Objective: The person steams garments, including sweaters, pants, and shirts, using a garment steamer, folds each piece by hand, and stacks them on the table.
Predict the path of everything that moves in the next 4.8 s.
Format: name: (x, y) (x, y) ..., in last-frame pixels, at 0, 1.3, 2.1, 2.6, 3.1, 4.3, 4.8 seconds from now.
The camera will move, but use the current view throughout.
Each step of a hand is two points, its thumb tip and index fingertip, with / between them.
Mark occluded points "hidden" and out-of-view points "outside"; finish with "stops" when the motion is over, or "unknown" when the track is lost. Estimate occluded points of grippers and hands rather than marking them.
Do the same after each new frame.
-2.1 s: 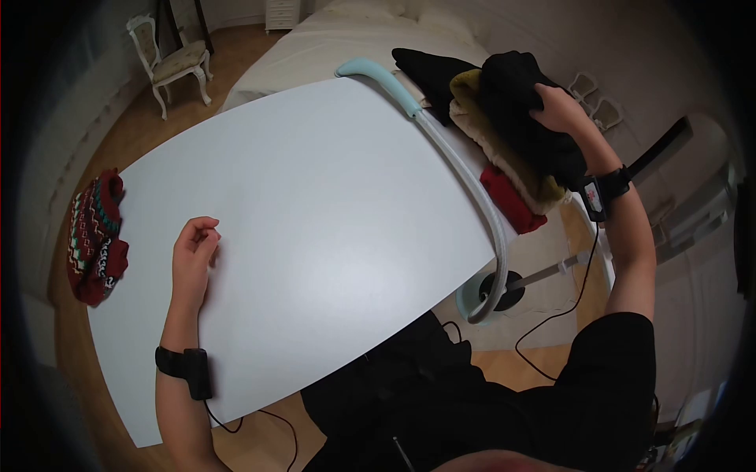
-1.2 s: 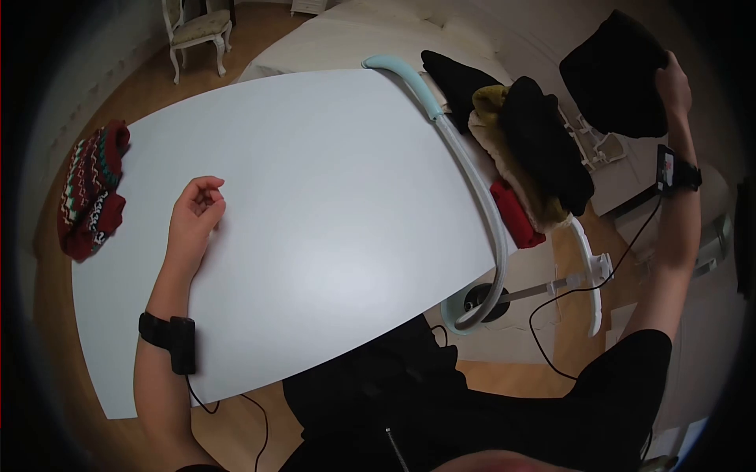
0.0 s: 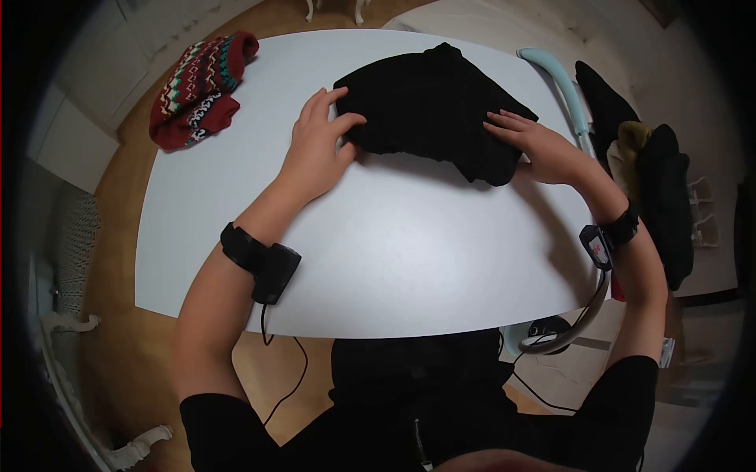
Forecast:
black pants: (428, 109) (412, 155) (419, 127) (410, 133) (408, 145) stops
left hand: (345, 144)/(357, 117) (336, 92)/(317, 56) (343, 160)/(339, 111) (404, 101)/(398, 77) (401, 108)/(395, 82) (378, 112)/(378, 84) unknown
right hand: (521, 161)/(488, 125) (488, 66)/(493, 58) (436, 101)/(429, 78) (431, 91)/(422, 76) (456, 84)/(451, 87) (465, 118)/(453, 124) (463, 137)/(454, 136)

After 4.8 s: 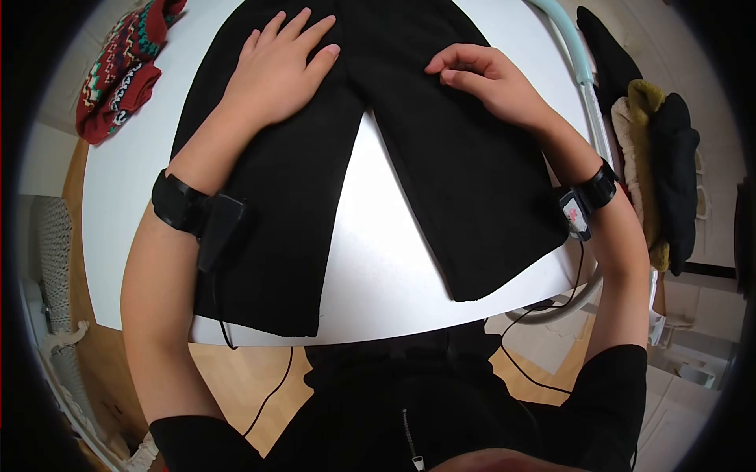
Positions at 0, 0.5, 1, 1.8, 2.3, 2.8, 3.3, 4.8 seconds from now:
light blue garment steamer head with hose: (562, 26) (562, 26) (562, 26) (562, 26) (562, 26) (562, 26) (562, 26) (472, 4)
right hand: (446, 72)/(433, 71) (437, 79)/(441, 87) (452, 71)/(447, 81) (462, 74)/(475, 87) (510, 419)/(530, 373) (427, 102)/(397, 57) (515, 32)/(516, 6) (524, 65)/(511, 28)

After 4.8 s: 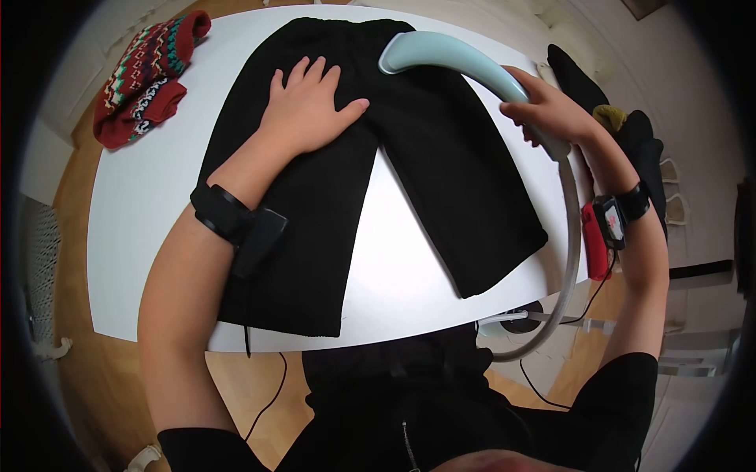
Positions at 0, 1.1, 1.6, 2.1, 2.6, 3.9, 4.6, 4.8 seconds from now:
light blue garment steamer head with hose: (463, 59) (508, 167) (560, 243) (546, 235) (554, 270) (355, 107) (297, 127) (265, 176)
right hand: (502, 108)/(492, 77) (563, 212)/(546, 161) (610, 290)/(601, 237) (613, 302)/(601, 238) (620, 321)/(608, 258) (452, 154)/(421, 102) (407, 163)/(378, 109) (376, 219)/(347, 148)

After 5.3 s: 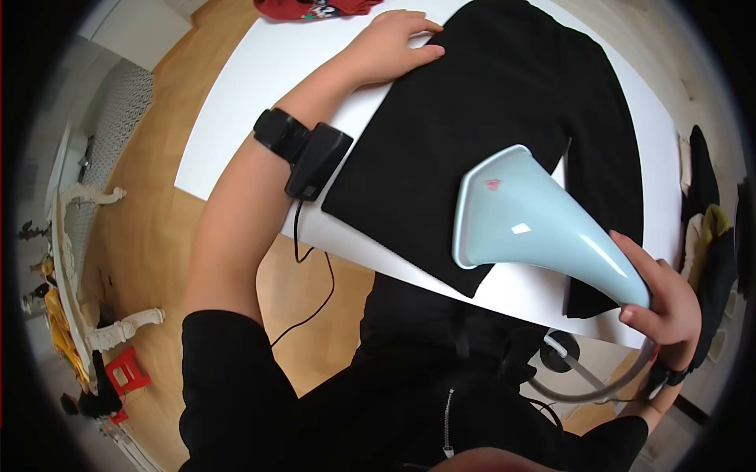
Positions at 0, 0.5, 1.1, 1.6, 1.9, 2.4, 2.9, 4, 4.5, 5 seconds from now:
black pants: (520, 127) (520, 127) (520, 127) (520, 127) (520, 127) (520, 127) (520, 127) (495, 126) (524, 137) (506, 129)
light blue garment steamer head with hose: (543, 230) (486, 152) (540, 292) (691, 130) (676, 113) (669, 105) (670, 117) stops
left hand: (437, 50)/(437, 27) (437, 73)/(437, 39) (421, 66)/(435, 35) (420, 66)/(435, 39) (421, 66)/(436, 39) (418, 67)/(438, 40) (418, 66)/(436, 32) (380, 287)/(412, 262) (481, 82)/(511, 61) (518, 31)/(540, 18)
right hand: (625, 313)/(616, 233) (577, 241)/(559, 151) (619, 358)/(611, 284) (691, 177)/(700, 166) (676, 145)/(685, 145) (668, 133)/(679, 138) (656, 114)/(652, 88) (592, 158)/(579, 114) (598, 121)/(591, 101) (596, 122)/(591, 103)

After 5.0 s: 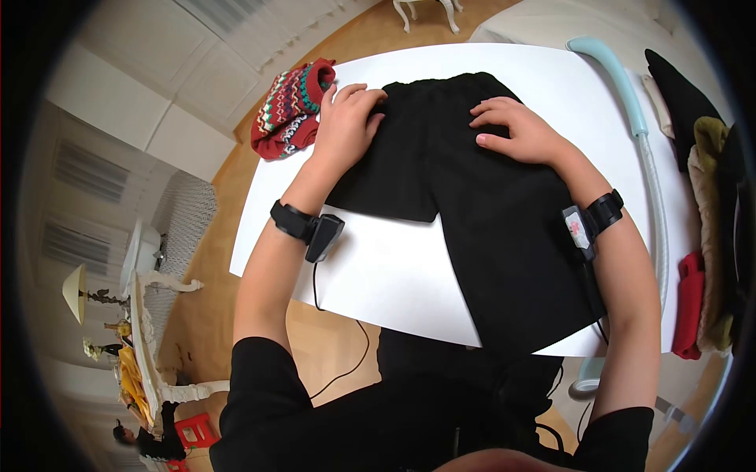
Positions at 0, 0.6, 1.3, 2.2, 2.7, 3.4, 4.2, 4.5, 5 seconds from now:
black pants: (449, 183) (454, 186) (455, 189) (404, 175) (412, 172) (450, 161) (513, 184) (484, 169) (375, 124)
left hand: (378, 116)/(383, 97) (407, 168)/(407, 130) (402, 170)/(400, 138) (345, 139)/(346, 132) (343, 145)/(339, 157) (347, 65)/(372, 62) (455, 149)/(455, 121) (409, 135)/(423, 141) (367, 123)/(371, 101)
right hand: (484, 141)/(478, 125) (482, 137)/(475, 124) (531, 347)/(487, 310) (457, 120)/(451, 100) (508, 126)/(534, 121) (505, 118)/(491, 125) (502, 132)/(486, 125) (506, 120)/(486, 112) (496, 93)/(475, 100)

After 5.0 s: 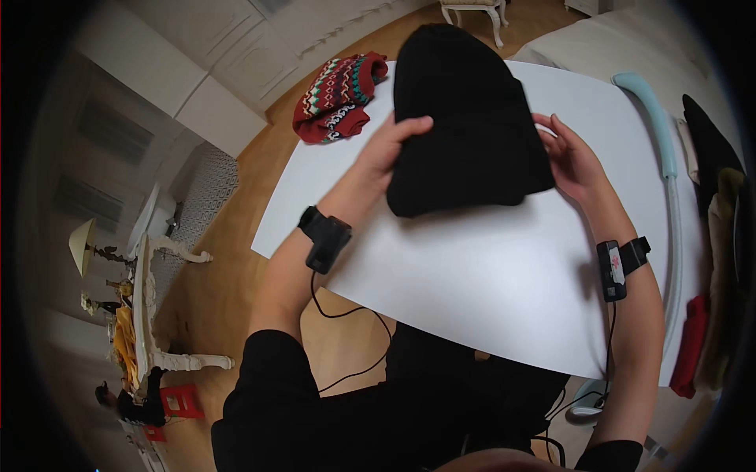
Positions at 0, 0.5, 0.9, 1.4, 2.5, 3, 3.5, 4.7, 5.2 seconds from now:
black pants: (467, 124) (344, 74) (358, 80) (349, 82) stops
left hand: (430, 122)/(432, 101) (320, 69)/(322, 75) (341, 65)/(330, 47) (368, 67)/(362, 53) (460, 139)/(465, 143) (459, 142)/(466, 147) (461, 142)/(464, 154) (465, 145)/(466, 156) (464, 148)/(468, 151)
right hand: (551, 116)/(530, 119) (546, 124)/(531, 126) (543, 130)/(531, 129) (542, 132)/(531, 131) unknown

